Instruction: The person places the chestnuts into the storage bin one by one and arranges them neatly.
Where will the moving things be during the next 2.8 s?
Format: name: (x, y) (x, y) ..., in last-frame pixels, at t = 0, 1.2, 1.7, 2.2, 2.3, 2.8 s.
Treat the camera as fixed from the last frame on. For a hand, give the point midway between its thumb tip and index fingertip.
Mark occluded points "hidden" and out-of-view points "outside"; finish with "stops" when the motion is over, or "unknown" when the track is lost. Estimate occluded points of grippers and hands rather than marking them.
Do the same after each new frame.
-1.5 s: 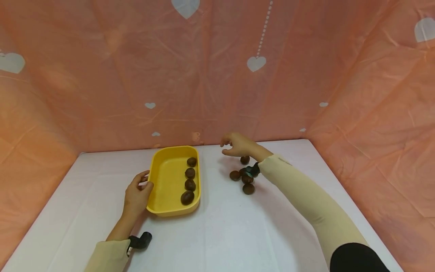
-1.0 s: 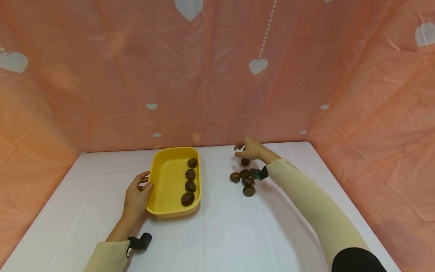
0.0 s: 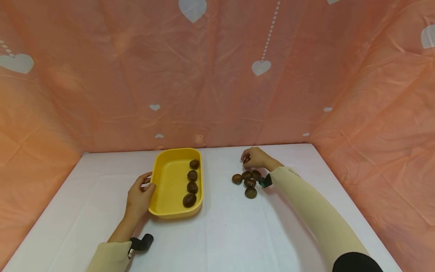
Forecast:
brown chestnut: (247, 161) (242, 157) (232, 160) (218, 165) (214, 167) (193, 180)
right hand: (241, 164) (234, 161) (225, 163) (210, 170) (207, 171) (187, 184)

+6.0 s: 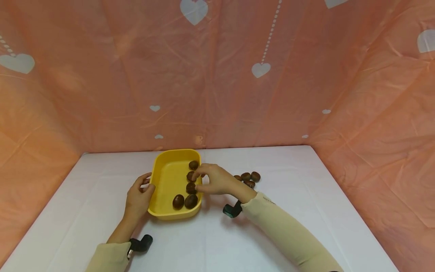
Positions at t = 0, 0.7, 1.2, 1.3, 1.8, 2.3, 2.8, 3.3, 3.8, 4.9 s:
brown chestnut: (237, 178) (237, 178) (237, 178) (236, 179) (235, 180) (234, 177) (224, 176) (209, 175) (190, 179) (180, 187)
right hand: (192, 185) (221, 182) (230, 182) (230, 182) (231, 182) (228, 180) (219, 178) (203, 178) (184, 182) (175, 191)

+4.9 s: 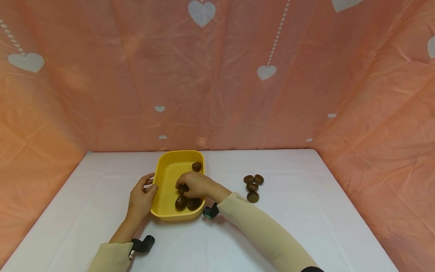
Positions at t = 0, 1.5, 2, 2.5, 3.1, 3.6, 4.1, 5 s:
right hand: (178, 192) (182, 188) (198, 182) (220, 181) (240, 185) (249, 194) (251, 196) (250, 199)

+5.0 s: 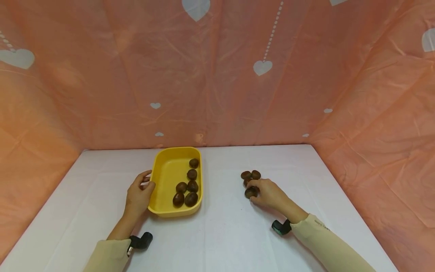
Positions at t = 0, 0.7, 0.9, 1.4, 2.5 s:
brown chestnut: (251, 193) (245, 188) (242, 184) (226, 177) (193, 169)
right hand: (247, 195) (242, 190) (238, 187) (223, 179) (189, 171)

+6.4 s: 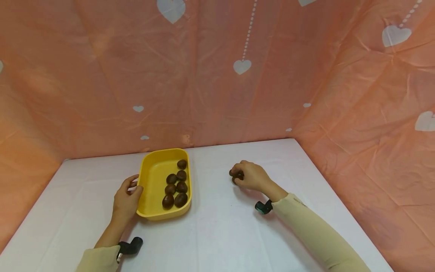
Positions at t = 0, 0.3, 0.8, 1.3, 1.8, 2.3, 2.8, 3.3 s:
brown chestnut: (237, 179) (237, 179) (237, 179) (237, 179) (226, 174) (209, 170) (192, 167) (180, 166)
right hand: (231, 177) (233, 179) (234, 180) (232, 181) (222, 176) (204, 172) (188, 170) (175, 168)

